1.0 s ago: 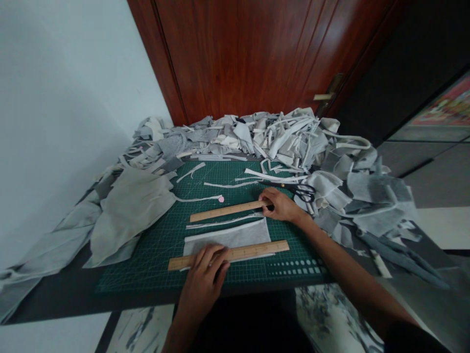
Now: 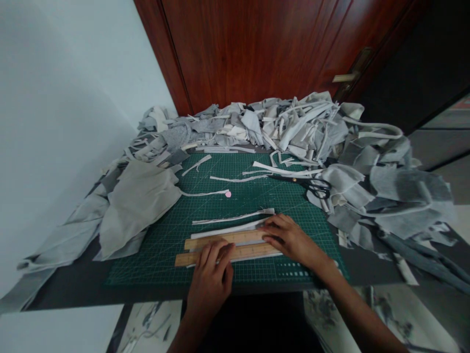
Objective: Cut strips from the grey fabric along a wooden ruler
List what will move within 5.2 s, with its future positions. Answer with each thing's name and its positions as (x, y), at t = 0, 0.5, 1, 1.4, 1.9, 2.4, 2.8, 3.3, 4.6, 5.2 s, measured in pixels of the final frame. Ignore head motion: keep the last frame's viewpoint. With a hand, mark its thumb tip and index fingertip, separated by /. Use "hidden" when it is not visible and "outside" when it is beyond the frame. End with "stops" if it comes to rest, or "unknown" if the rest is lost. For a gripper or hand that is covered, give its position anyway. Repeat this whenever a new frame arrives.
wooden ruler: (232, 239) (232, 231) (235, 229) (237, 227) (240, 224) stops
pink tailor's chalk: (228, 194) (228, 194) (228, 194) (228, 194) (228, 194) (228, 194) (228, 195) (234, 218) (245, 218) (245, 218)
thin grey fabric strip: (234, 218) (232, 215) (235, 212) (237, 212) (247, 199) stops
left hand: (225, 259)/(235, 245) (227, 258)/(235, 243) (232, 256)/(236, 235) (237, 251)/(238, 232) (238, 249)/(239, 230) (239, 249)/(239, 228) (241, 252)/(239, 229) (240, 252)/(239, 228) (242, 241)/(245, 224) (242, 240)/(245, 224)
right hand: (265, 239)/(257, 232) (255, 220)/(248, 212) (255, 206)/(251, 208) (254, 206)/(250, 203) (270, 186)/(268, 182) (250, 198)/(244, 196) (229, 197)/(228, 197) (228, 219)/(235, 218) (247, 218)/(245, 219) (244, 218)/(245, 220)

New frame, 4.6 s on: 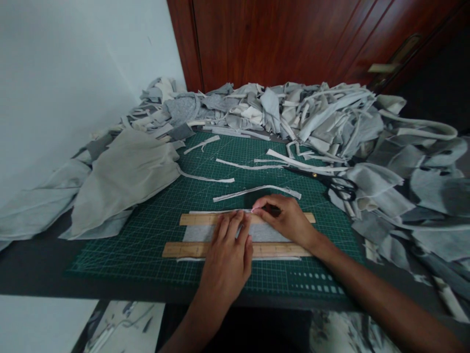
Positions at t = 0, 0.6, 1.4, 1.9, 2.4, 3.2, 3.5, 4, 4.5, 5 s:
pink tailor's chalk: (253, 210) (254, 210) (261, 209) (271, 209) (274, 210) (291, 210) (291, 206) (252, 207) (235, 212) (233, 211)
left hand: (248, 237)/(252, 217) (248, 236)/(252, 217) (250, 236)/(252, 216) (250, 236)/(253, 215) (251, 236)/(252, 215) (251, 236)/(254, 215) (250, 236)/(252, 216) (241, 242)/(247, 226) (239, 245)/(244, 227) (239, 243)/(243, 226)
right hand: (255, 210)/(253, 211) (252, 210)/(253, 213) (261, 210)/(260, 212) (270, 210)/(270, 214) (273, 210)/(275, 215) (291, 211)/(292, 215) (291, 208)/(291, 210) (253, 208)/(252, 212) (237, 211)/(234, 214) (233, 211)/(234, 218)

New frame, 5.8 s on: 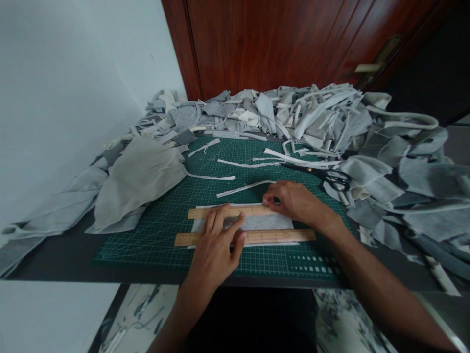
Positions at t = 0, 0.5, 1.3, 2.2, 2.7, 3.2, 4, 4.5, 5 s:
pink tailor's chalk: (265, 203) (225, 204) (221, 203) (255, 204) (208, 208) (200, 207) (203, 207) (223, 205) (243, 204)
right hand: (268, 202)/(267, 207) (226, 205)/(225, 209) (223, 205)/(220, 208) (256, 202)/(258, 208) (211, 209)/(208, 212) (202, 207)/(199, 211) (208, 204)/(204, 209) (228, 203)/(226, 209) (247, 202)/(245, 206)

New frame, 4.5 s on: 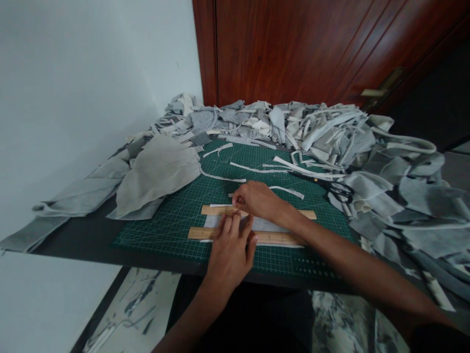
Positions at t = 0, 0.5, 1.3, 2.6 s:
wooden ruler: (257, 213) (257, 213) (257, 213) (259, 200)
pink tailor's chalk: (234, 204) (252, 205) (284, 185) hidden
left hand: (253, 234)/(252, 217) (253, 235)/(253, 216) (252, 234)/(252, 215) (222, 200)/(231, 197)
right hand: (239, 203)/(237, 208) (256, 203)/(254, 207) (285, 190)/(282, 186) (281, 204)/(279, 201)

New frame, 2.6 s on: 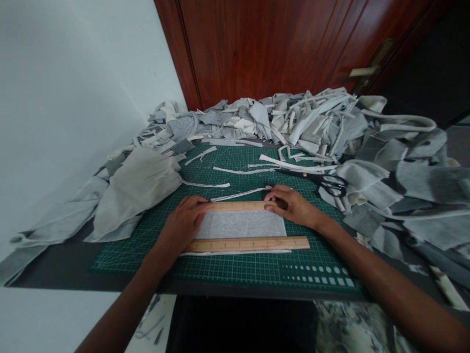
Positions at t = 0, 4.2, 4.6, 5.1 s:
black scissors: (316, 178) hidden (323, 204) (326, 204)
left hand: (203, 211)/(215, 206) (247, 203)/(252, 208) stops

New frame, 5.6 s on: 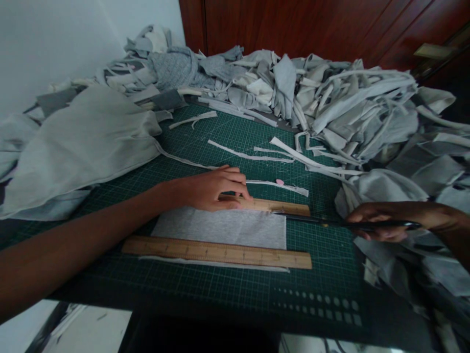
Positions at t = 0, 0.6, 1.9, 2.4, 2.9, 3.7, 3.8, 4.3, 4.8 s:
wooden ruler: (229, 202) (229, 203) (235, 202) (233, 201) (229, 198) (214, 247) (217, 251) (202, 250) (219, 215)
black scissors: (344, 225) (342, 224) (342, 227) (339, 227) (347, 221) (361, 209) (366, 214) stops
left hand: (243, 207)/(250, 206) (241, 208)/(247, 206) (265, 206)/(273, 201) (264, 212)/(272, 204) (256, 200)/(260, 201) (219, 244)/(257, 233) (222, 246)/(256, 235) (206, 270)/(232, 257) (210, 274)/(232, 262)
right hand: (372, 235)/(365, 238) (361, 228)/(360, 238) (382, 234)/(361, 246) (375, 242)/(349, 239) unknown

